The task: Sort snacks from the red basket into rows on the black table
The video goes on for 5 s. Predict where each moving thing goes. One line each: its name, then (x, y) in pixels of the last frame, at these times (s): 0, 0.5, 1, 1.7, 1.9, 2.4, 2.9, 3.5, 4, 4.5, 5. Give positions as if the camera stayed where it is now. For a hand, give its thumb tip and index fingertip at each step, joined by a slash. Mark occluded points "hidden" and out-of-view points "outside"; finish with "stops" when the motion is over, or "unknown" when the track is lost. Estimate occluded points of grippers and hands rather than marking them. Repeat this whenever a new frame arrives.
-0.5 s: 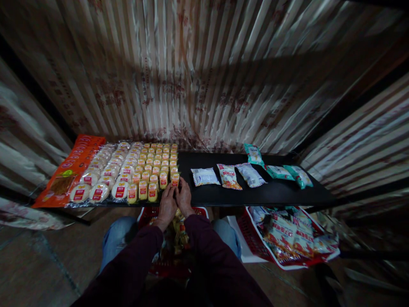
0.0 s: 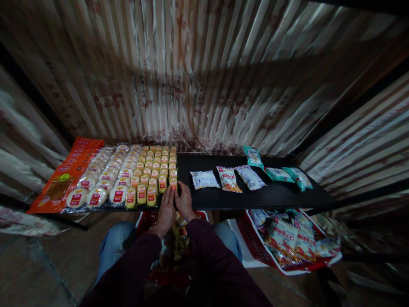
small yellow wrapped cake with red label: hidden hidden hidden hidden hidden hidden hidden (172, 234) (169, 236) (164, 236) (164, 238)
left hand: (171, 205)/(174, 191) (171, 207)/(174, 190) (170, 206)/(175, 191) (169, 218)/(174, 203) (171, 223)/(176, 208) (167, 244)/(175, 232) (165, 263)/(172, 257) (164, 258)/(166, 236) (165, 256)/(167, 241) (165, 245)/(162, 241) (161, 243)/(164, 245)
right hand: (177, 192)/(178, 182) (179, 185)/(181, 179) (178, 184)/(177, 180) (180, 198)/(181, 190) (179, 208)/(180, 196) (178, 239)/(179, 227) (182, 240)/(184, 228) (174, 238)/(173, 228) (172, 238)/(173, 231) (169, 243)/(167, 238) unknown

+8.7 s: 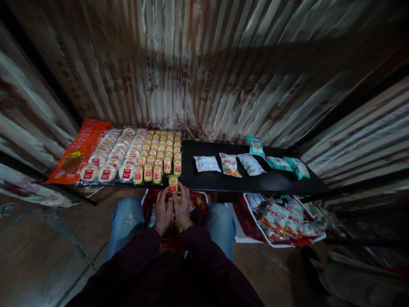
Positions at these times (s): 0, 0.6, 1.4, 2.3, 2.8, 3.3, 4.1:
small yellow wrapped cake with red label: (173, 183) (171, 173) (168, 171) stops
left hand: (169, 198)/(170, 188) (167, 186)/(169, 177) (166, 184)/(169, 177) (166, 189)/(170, 178) (166, 188)/(171, 177) (166, 188)/(172, 177) (168, 194)/(174, 186)
right hand: (176, 192)/(177, 183) (174, 181)/(175, 171) (172, 179)/(173, 169) (178, 176)/(179, 167) (177, 175)/(179, 165) (177, 173)/(181, 162) (178, 184)/(180, 173)

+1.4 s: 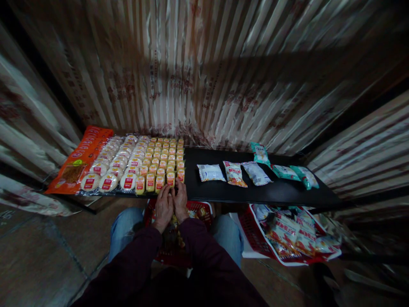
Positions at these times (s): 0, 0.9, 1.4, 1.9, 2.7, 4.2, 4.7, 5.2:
left hand: (169, 195)/(171, 187) (168, 200)/(173, 188) (168, 198)/(174, 187) (169, 199)/(174, 187) (171, 205)/(177, 197) (177, 249)/(176, 249) (175, 235)/(173, 233) (171, 229)/(169, 230)
right hand: (175, 189)/(176, 179) (181, 186)/(182, 177) (180, 184)/(182, 174) (180, 183)/(184, 171) (181, 195)/(183, 183) (174, 235)/(175, 241) unknown

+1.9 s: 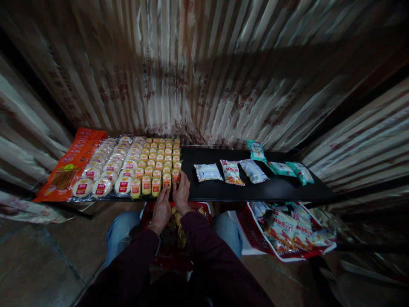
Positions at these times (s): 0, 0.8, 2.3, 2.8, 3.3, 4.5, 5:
small yellow wrapped cake with red label: hidden hidden hidden (173, 237) (171, 234) (172, 228) (170, 228)
left hand: (166, 201)/(171, 188) (168, 207)/(174, 199) (176, 251)/(175, 251) (173, 237)/(172, 235) (169, 232)/(167, 233) (170, 232)/(168, 228) (170, 233)/(168, 228)
right hand: (177, 184)/(180, 172) (178, 196)/(180, 184) (172, 237)/(173, 243) unknown

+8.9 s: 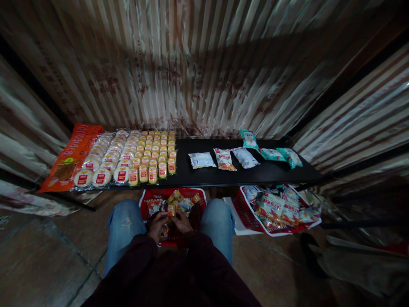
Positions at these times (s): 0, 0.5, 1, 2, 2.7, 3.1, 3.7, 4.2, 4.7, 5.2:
small yellow wrapped cake with red label: (171, 211) (171, 210) (172, 207) (176, 198) (176, 178) (175, 172) stops
left hand: (168, 217)/(167, 215) (171, 218)/(168, 215) (171, 215)/(168, 210) (171, 209)/(171, 205) (172, 192)/(173, 185) (171, 187)/(171, 177) stops
right hand: (170, 217)/(171, 213) (171, 215)/(170, 210) (172, 212)/(172, 204) (177, 205)/(177, 199) (179, 186)/(179, 180) (177, 178)/(176, 173) stops

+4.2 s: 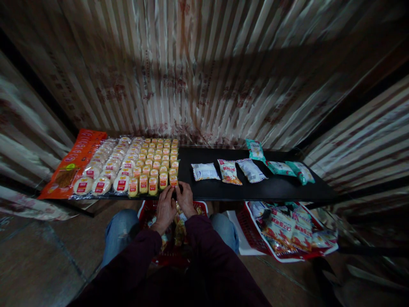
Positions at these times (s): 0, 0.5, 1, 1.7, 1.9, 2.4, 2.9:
left hand: (172, 201)/(175, 188) (172, 201)/(175, 188) (171, 203)/(174, 189) (171, 202)/(174, 189) (172, 201)/(175, 188) (175, 192)/(176, 177) (175, 192)/(175, 178)
right hand: (178, 185)/(177, 183) (178, 186)/(177, 182) (177, 187)/(177, 182) (178, 187)/(178, 182) (181, 185)/(179, 182) (181, 171)/(179, 167) (181, 168)/(179, 164)

